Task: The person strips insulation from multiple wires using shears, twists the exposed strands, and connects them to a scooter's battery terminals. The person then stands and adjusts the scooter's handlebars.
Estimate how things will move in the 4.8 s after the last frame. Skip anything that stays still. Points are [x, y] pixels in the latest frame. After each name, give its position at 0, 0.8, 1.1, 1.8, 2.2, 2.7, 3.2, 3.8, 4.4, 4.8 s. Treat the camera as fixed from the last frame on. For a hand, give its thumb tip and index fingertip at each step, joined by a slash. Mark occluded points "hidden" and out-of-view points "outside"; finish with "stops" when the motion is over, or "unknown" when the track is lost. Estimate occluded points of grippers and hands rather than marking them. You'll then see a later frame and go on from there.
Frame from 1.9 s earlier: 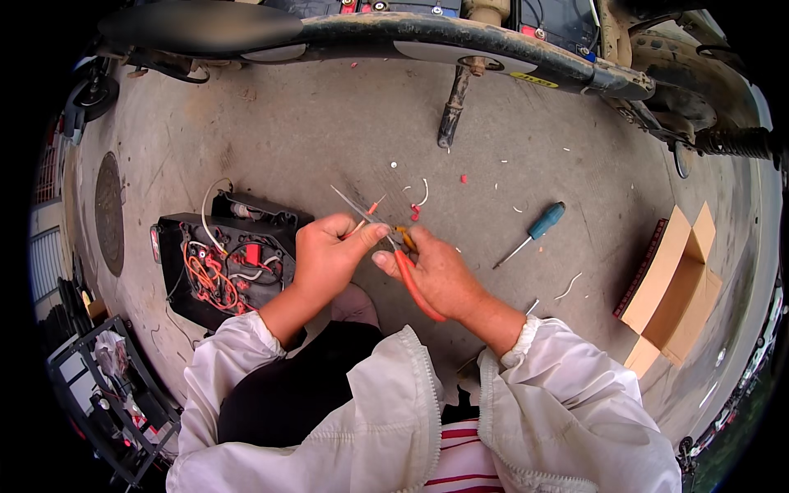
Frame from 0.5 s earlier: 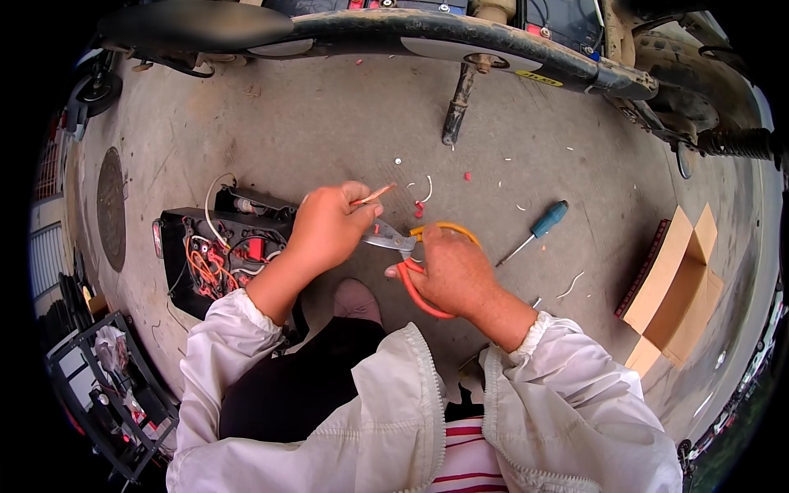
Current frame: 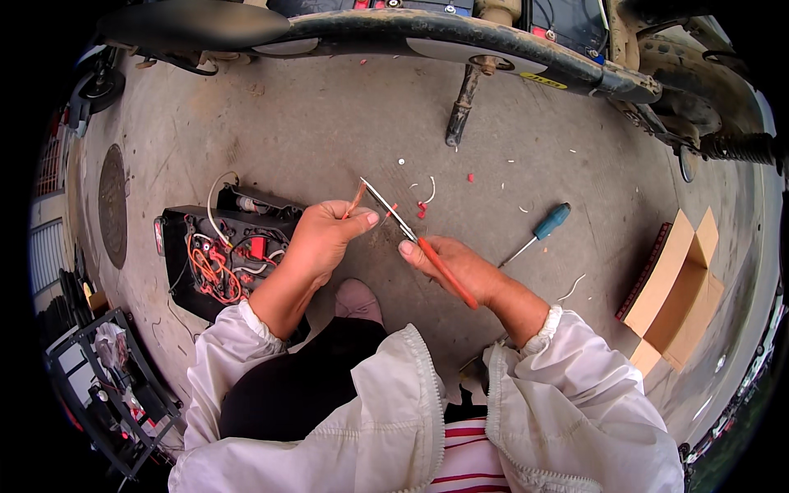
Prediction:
shears with red and orange handles: [419, 242] [455, 219] [492, 215] stops
short orange wire with stripped copper end: [355, 202] [352, 201] [341, 201] [368, 215] [354, 207] [352, 203] [360, 205] [365, 247] [362, 229] [360, 223]
left hand: [377, 211]/[369, 219] [371, 217]/[370, 223] [364, 211]/[364, 220] [382, 229]/[383, 237] [377, 216]/[380, 217] [373, 212]/[378, 215] [377, 219]/[382, 226] [373, 260]/[372, 257] [371, 247]/[367, 251] [369, 238]/[367, 244]
right hand: [402, 246]/[425, 271] [442, 222]/[476, 230] [488, 227]/[513, 215] [403, 235]/[403, 230] [402, 221]/[392, 227] [401, 221]/[392, 223] [395, 229]/[387, 234] [389, 259]/[382, 267] [430, 240]/[442, 237] [431, 238]/[441, 236]

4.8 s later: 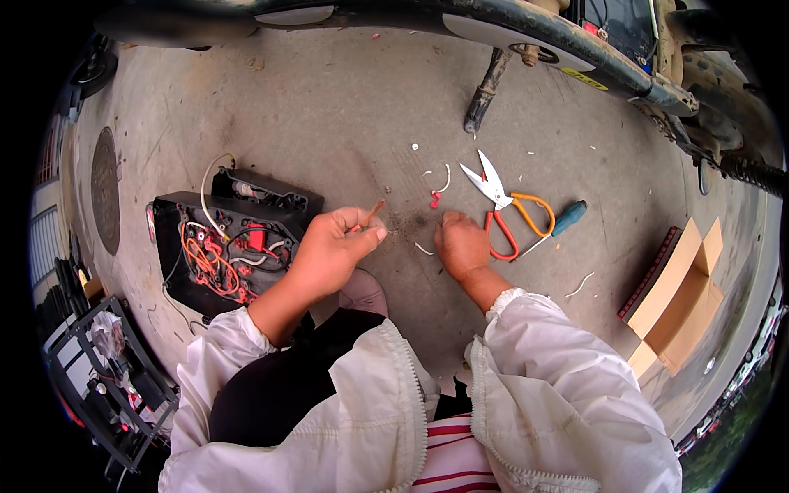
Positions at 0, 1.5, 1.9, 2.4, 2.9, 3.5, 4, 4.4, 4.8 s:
short orange wire with stripped copper end: [370, 216] [388, 240] [388, 247] [378, 206] [388, 235] [386, 228] stops
left hand: [380, 232]/[378, 238] [403, 251]/[399, 248] [402, 258]/[404, 250] [391, 221]/[392, 232] [397, 242]/[392, 239] [394, 242]/[393, 249] stops
right hand: [441, 227]/[450, 226] [425, 249]/[425, 258] [422, 253]/[417, 263] [413, 250]/[412, 230] [411, 243]/[411, 252] [415, 253]/[418, 247] [413, 251]/[419, 240] [407, 256]/[412, 256] [408, 246]/[407, 257]

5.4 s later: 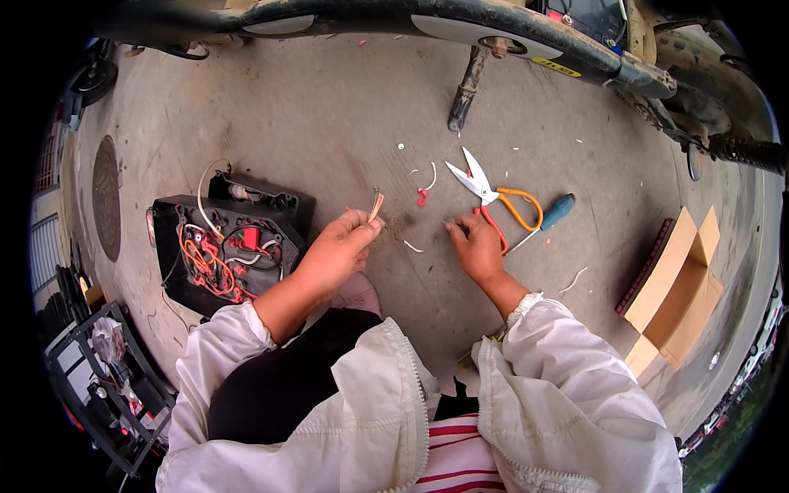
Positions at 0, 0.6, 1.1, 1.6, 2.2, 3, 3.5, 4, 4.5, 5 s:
short orange wire with stripped copper end: [374, 212] [371, 214] [370, 214] [376, 217] [373, 217] [404, 237] [399, 235] [396, 236] [387, 227] [405, 241]
left hand: [380, 224]/[382, 230] [373, 225]/[380, 233] [374, 224]/[379, 233] [370, 232]/[383, 233] [371, 231]/[381, 234] [393, 250]/[393, 255] [387, 243]/[385, 251] [386, 245]/[385, 254] [381, 234]/[390, 233] [393, 259]/[397, 260]
right hand: [451, 226]/[455, 226] [453, 208]/[448, 204] [456, 211]/[458, 207] [457, 224]/[443, 204] [457, 241]/[448, 219] [401, 240]/[401, 245] [433, 205]/[433, 215] [424, 209]/[419, 219] [421, 217]/[419, 220] [407, 228]/[404, 238]

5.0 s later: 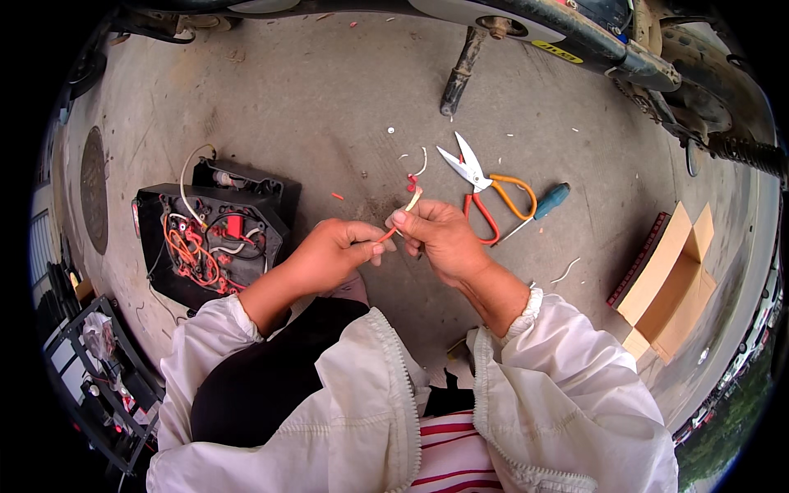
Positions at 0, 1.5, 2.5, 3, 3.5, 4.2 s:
shears with red and orange handles: [487, 189] [487, 189] [486, 191] [504, 186] [426, 233] [410, 241]
short orange wire with stripped copper end: [393, 228] [354, 200] [359, 201] [355, 191] [343, 176] [384, 207]
left hand: [380, 247]/[385, 248] [361, 218]/[368, 221] [360, 220]/[374, 225] [351, 209]/[361, 214] [346, 201]/[355, 199] [362, 228]/[380, 219]
right hand: [395, 214]/[392, 224] [441, 206]/[443, 204] [486, 209]/[506, 186] [484, 202]/[509, 197] [408, 265]/[442, 219] [397, 259]/[417, 255]

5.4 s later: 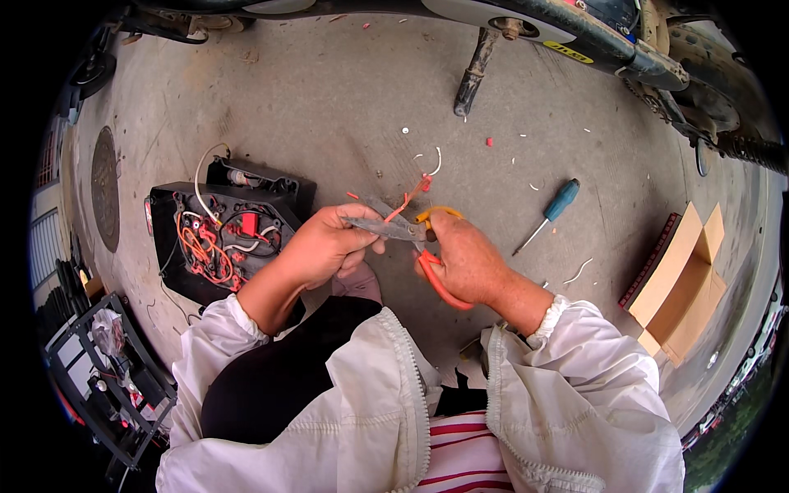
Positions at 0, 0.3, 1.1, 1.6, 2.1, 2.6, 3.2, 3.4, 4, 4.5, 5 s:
shears with red and orange handles: [419, 239] [419, 237] [414, 238] [412, 241] [405, 239] [405, 239] [427, 223] [417, 230] [402, 230] [396, 224] [406, 222]
short orange wire with stripped copper end: [398, 210] [397, 209] [389, 203] [387, 201] [375, 198] [374, 196] [367, 180] [376, 188] stops
left hand: [374, 234]/[381, 232] [378, 236]/[383, 240] [374, 236]/[385, 234] [389, 235]/[384, 230] [391, 219]/[358, 228] [385, 213]/[349, 233] [360, 191]/[370, 202] [367, 198]/[378, 207] [386, 205]/[357, 223] [371, 193]/[351, 223] [369, 200]/[377, 206]
right hand: [416, 260]/[435, 232] [416, 254]/[435, 226] [411, 255]/[430, 232] [406, 258]/[428, 240] [394, 250]/[414, 249] [392, 247]/[413, 248] [404, 233]/[427, 237] [398, 246]/[425, 241] [385, 240]/[413, 246] [382, 230]/[410, 239] [393, 233]/[428, 228]

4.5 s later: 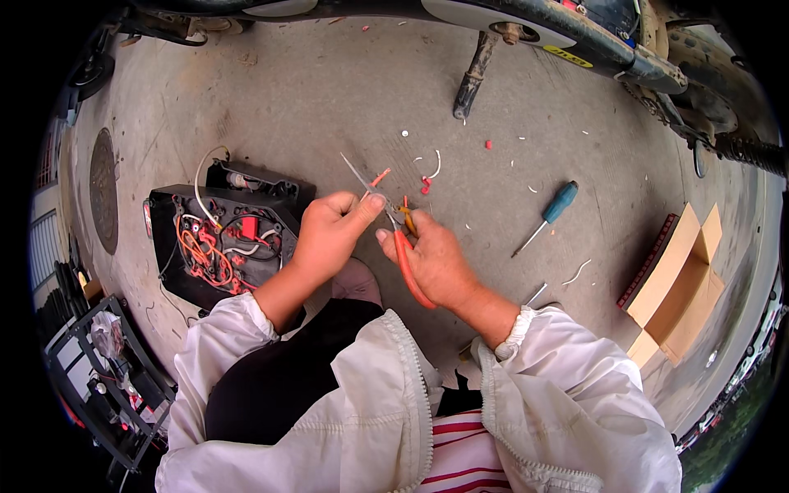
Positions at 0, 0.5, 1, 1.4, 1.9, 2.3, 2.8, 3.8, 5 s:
shears with red and orange handles: [397, 228] [406, 225] [402, 226] [403, 224] [426, 211] [413, 223] stops
short orange wire with stripped copper end: [372, 186] [372, 192] [375, 187] [376, 187] [350, 169] [365, 181] [361, 175] [354, 179] [358, 181]
left hand: [372, 196]/[351, 226] [370, 204]/[378, 210] [388, 202]/[363, 219] [387, 198]/[347, 226] [355, 178]/[360, 188] [382, 190]/[383, 189] [377, 196]/[375, 199] [373, 192]/[375, 194] [373, 199]/[374, 199]
right hand: [383, 234]/[411, 242] [394, 236]/[428, 231] [388, 236]/[419, 242] [391, 230]/[419, 235] [408, 218]/[432, 225] [398, 234]/[427, 232] [397, 235]/[429, 221] [391, 234]/[418, 248] [394, 229]/[415, 246]

